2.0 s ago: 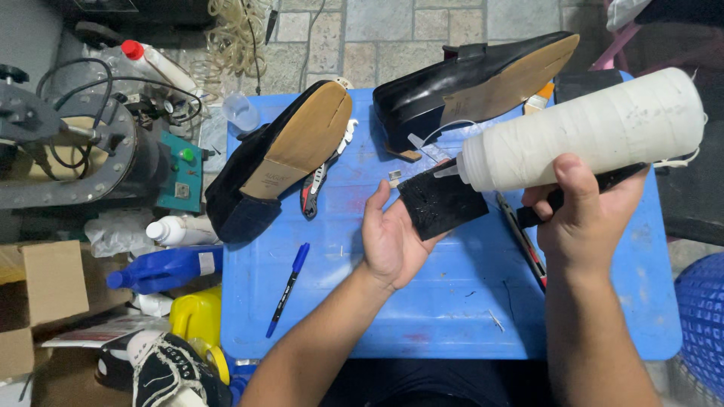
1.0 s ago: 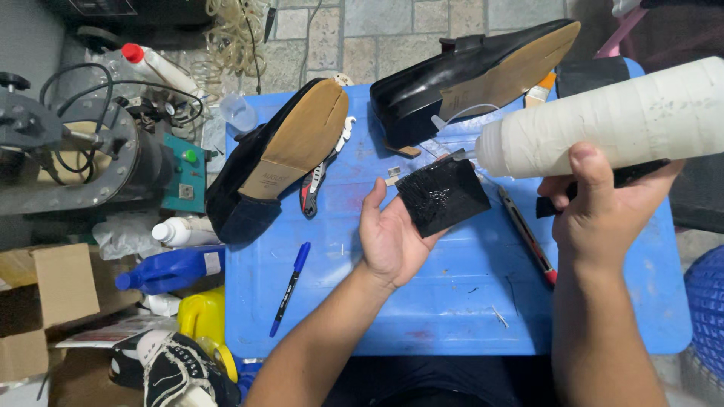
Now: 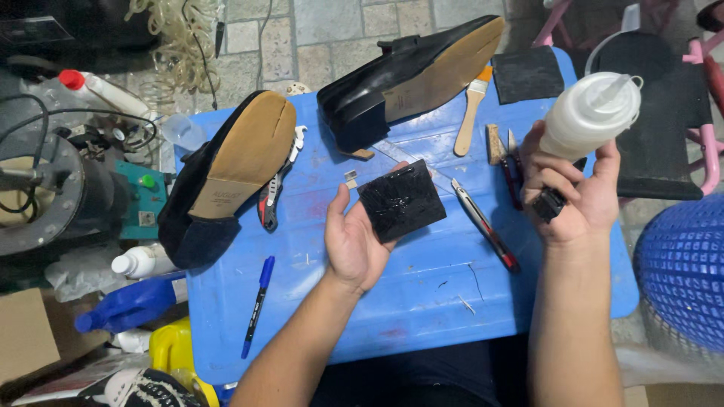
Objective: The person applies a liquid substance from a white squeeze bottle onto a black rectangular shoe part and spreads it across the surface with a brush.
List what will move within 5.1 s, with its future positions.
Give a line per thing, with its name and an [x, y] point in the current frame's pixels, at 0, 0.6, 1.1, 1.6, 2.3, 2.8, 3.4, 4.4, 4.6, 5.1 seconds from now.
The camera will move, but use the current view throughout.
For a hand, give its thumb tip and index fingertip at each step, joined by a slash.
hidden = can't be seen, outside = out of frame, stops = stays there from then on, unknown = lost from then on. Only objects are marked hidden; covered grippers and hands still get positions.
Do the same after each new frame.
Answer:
black square rubber piece: [402, 201] [399, 204] [398, 208] [397, 208] [395, 203] [388, 196] [379, 190] [407, 207] [412, 217] [417, 233]
black brush: [557, 194] [545, 209] [468, 139] [451, 143] [469, 145] [483, 138] [402, 196] [459, 146] [445, 161] [446, 158]
left hand: [340, 182]/[406, 167] [340, 184]/[402, 175] [342, 185]/[385, 175] [333, 184]/[395, 183] [325, 184]/[389, 180] [310, 188]/[384, 173] [310, 191]/[382, 171] [332, 176]/[408, 183] [336, 177]/[416, 191] [344, 178]/[433, 204]
right hand: [609, 130]/[552, 120] [617, 149]/[549, 150] [464, 139]/[474, 111] [446, 145]/[461, 123] [466, 146]/[479, 125] [475, 137]/[494, 125] [394, 197]/[398, 186] [451, 148]/[465, 126] [437, 168]/[443, 142] [441, 161]/[448, 139]

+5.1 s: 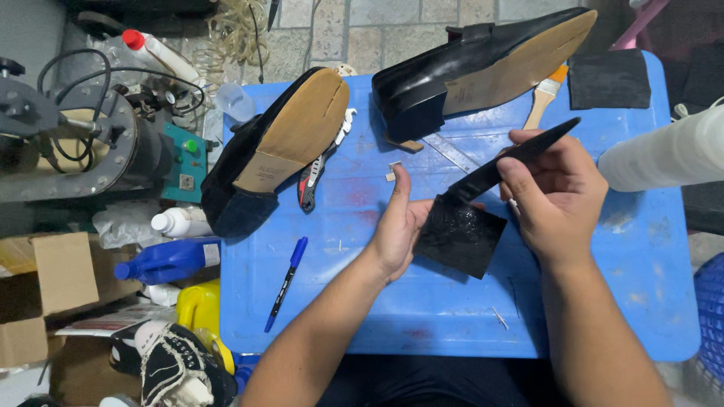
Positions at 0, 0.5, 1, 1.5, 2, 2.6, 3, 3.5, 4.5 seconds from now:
white squeeze bottle: [667, 151] [667, 151] [667, 151] [667, 151] [667, 151] [667, 151] [667, 151] [670, 129] [578, 115]
black square rubber piece: [460, 235] [438, 175] [437, 166] [420, 161] [433, 170] [443, 177] [438, 193] [442, 195] [450, 203]
black brush: [509, 162] [497, 178] [535, 162] [486, 195] [495, 199] [534, 193] [577, 230] [592, 194] [571, 179]
left hand: [392, 168]/[481, 207] [345, 170]/[428, 142] [352, 174]/[420, 141] [334, 188]/[389, 141] [345, 183]/[401, 155] [370, 180]/[444, 141] [380, 178]/[442, 150] [386, 172]/[455, 160] [381, 171]/[468, 169]
right hand: [503, 164]/[514, 141] [486, 178]/[514, 178] [519, 159]/[548, 160] [484, 183]/[491, 155] [474, 178]/[470, 178] [539, 176]/[519, 177] [650, 190]/[614, 193] [698, 148]/[635, 114] [549, 145]/[552, 119]

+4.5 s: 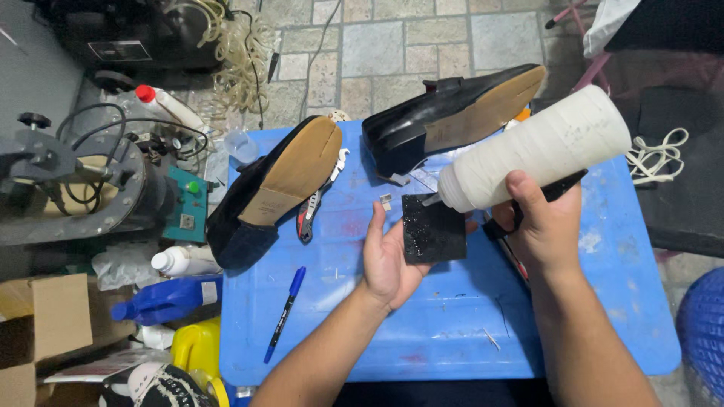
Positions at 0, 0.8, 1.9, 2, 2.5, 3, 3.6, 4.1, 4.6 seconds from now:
white squeeze bottle: [535, 149] [552, 153] [552, 160] [549, 160] [523, 171] [625, 157] [638, 160] [613, 164] [613, 164]
black square rubber piece: [434, 228] [425, 223] [427, 223] [427, 222] [433, 226] [437, 226] [434, 224] [427, 221] [417, 219]
black brush: [537, 203] [554, 207] [548, 216] [540, 216] [523, 237] [578, 224] [584, 223] [523, 182] [496, 194]
left hand: [371, 200]/[450, 197] [357, 199]/[436, 191] [351, 201]/[437, 194] [352, 200]/[438, 194] [359, 198]/[449, 193] [367, 195]/[451, 192] [366, 193]/[450, 194] [359, 195]/[436, 185] [353, 196]/[426, 182]
right hand: [515, 175]/[517, 152] [527, 183]/[530, 167] [537, 186]/[529, 171] [547, 183]/[527, 167] [584, 155]/[521, 153] [647, 160]/[578, 158] [676, 179]/[562, 166] [555, 162]/[518, 160] [480, 207]/[490, 192]

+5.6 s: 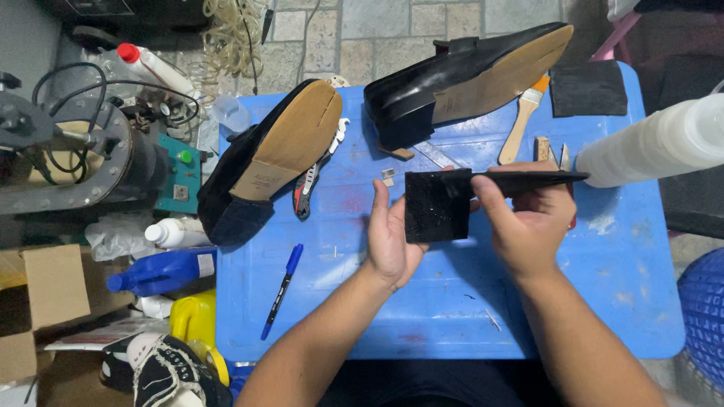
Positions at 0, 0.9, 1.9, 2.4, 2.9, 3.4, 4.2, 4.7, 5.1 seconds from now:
black square rubber piece: [437, 206] [431, 201] [429, 198] [428, 196] [421, 190] [414, 183] [397, 176] [387, 174] [415, 168]
black brush: [511, 181] [523, 172] [520, 166] [536, 168] [524, 178] [499, 184] [488, 188] [469, 205] [478, 195]
left hand: [371, 180]/[451, 173] [364, 178]/[443, 168] [361, 177]/[441, 169] [356, 178]/[435, 162] [351, 180]/[424, 158] [343, 181]/[411, 148] [340, 189]/[388, 139] [329, 197]/[358, 134] [363, 200]/[392, 142]
right hand: [483, 180]/[501, 171] [493, 168]/[508, 174] [492, 163]/[502, 167] [508, 164]/[521, 167] [496, 173]/[512, 177] [470, 184]/[483, 187] [465, 189]/[477, 199] [452, 209]/[465, 203] [462, 191]/[465, 177]

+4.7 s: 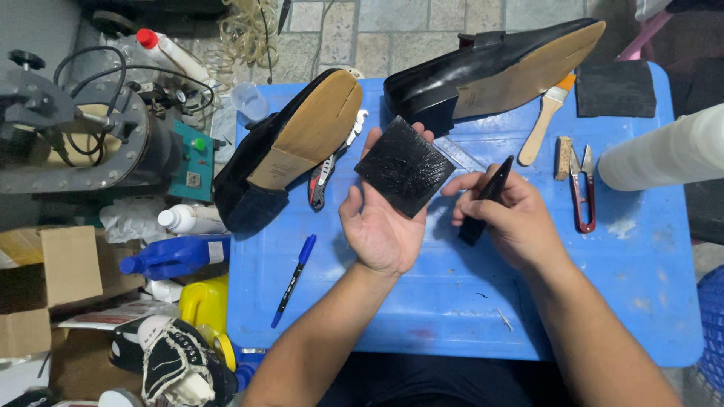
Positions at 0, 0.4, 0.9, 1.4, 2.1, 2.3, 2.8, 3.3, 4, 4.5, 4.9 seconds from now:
black square rubber piece: [405, 166] [433, 161] [444, 185] [431, 174] [431, 174] [440, 182] [452, 192] [451, 191] [453, 196] [366, 210] [370, 225]
black brush: [486, 201] [496, 191] [548, 177] [519, 181] [554, 175] [541, 173] [564, 163] [525, 177] [567, 153] [567, 163] [555, 175]
left hand: [346, 187]/[377, 125] [380, 191]/[411, 134] [392, 172]/[432, 159] [376, 179]/[417, 140] [376, 178]/[420, 139] [385, 178]/[433, 147] [400, 175]/[451, 163] [399, 175]/[454, 166] [406, 178]/[455, 165] [351, 197]/[339, 167] [353, 280]/[303, 227]
right hand: [469, 204]/[482, 199] [480, 186]/[484, 172] [551, 154]/[538, 157] [500, 183]/[511, 174] [534, 169]/[548, 170] [522, 169]/[532, 169] [542, 157]/[556, 159] [510, 176]/[518, 173] [553, 146]/[564, 152] [554, 159]/[585, 159] [549, 166]/[570, 164]

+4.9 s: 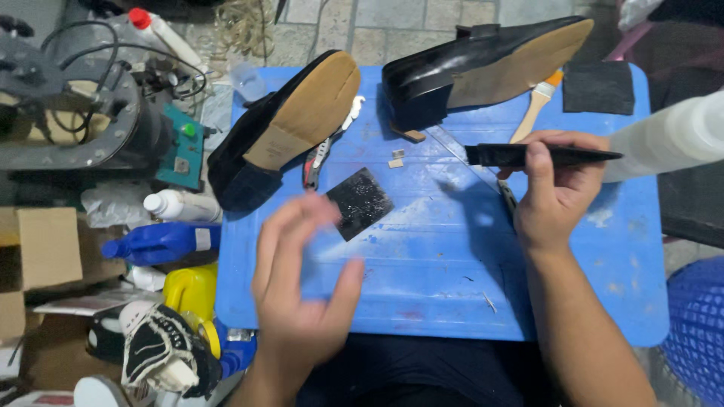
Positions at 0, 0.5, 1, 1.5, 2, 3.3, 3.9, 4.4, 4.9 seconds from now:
black brush: [541, 155] [647, 248] outside outside outside hidden outside [717, 395] [696, 385]
black rubber half sole: hidden outside outside outside outside [495, 245] [614, 262] [633, 250] [633, 250]
black rubber half sole: hidden hidden hidden hidden hidden outside outside [666, 303] [596, 292]
right hand: [535, 146]/[554, 144] [645, 241]/[660, 230] outside [586, 110]/[596, 102] outside [663, 103]/[696, 105] outside [693, 371]/[707, 349] [658, 355]/[650, 338]

